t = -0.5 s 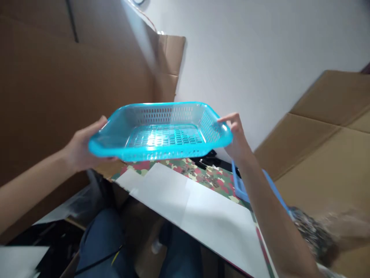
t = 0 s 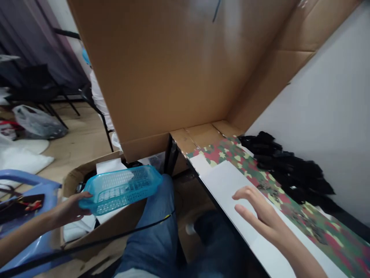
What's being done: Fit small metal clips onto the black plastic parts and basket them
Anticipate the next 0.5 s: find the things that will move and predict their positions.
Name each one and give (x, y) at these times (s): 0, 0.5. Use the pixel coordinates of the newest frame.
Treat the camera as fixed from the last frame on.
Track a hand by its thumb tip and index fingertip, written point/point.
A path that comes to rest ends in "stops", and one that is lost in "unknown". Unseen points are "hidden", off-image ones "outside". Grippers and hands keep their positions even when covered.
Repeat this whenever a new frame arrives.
teal plastic basket: (175, 169) (127, 183)
right hand: (237, 205)/(235, 205) (229, 228)/(227, 233)

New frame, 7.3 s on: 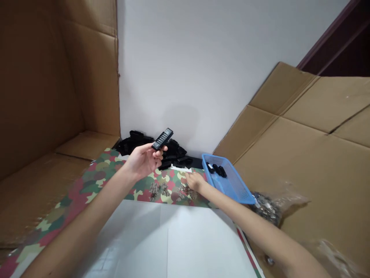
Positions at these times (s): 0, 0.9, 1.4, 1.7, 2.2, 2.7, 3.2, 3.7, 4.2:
oblong black plastic part: (162, 139) (174, 150) (181, 159) (181, 156) (181, 180) (180, 179) (181, 182) (174, 176) (172, 171)
small metal clip: hidden (195, 155) (198, 155) (201, 156) (198, 163) (194, 162) (194, 174) hidden hidden
left hand: (157, 144)/(165, 147) (169, 155)/(177, 156) (171, 153)/(175, 159) (176, 157)/(173, 161) (183, 165)/(182, 176) (182, 165)/(183, 174) (182, 170)/(187, 181) (186, 172)/(178, 181) (182, 167)/(176, 176)
right hand: (184, 181)/(185, 178) (195, 153)/(196, 152) (201, 151)/(203, 149) (206, 153)/(207, 152) (201, 163)/(200, 162) (199, 162)/(196, 160) (191, 181)/(190, 173) (181, 178)/(179, 173) (188, 166)/(183, 166)

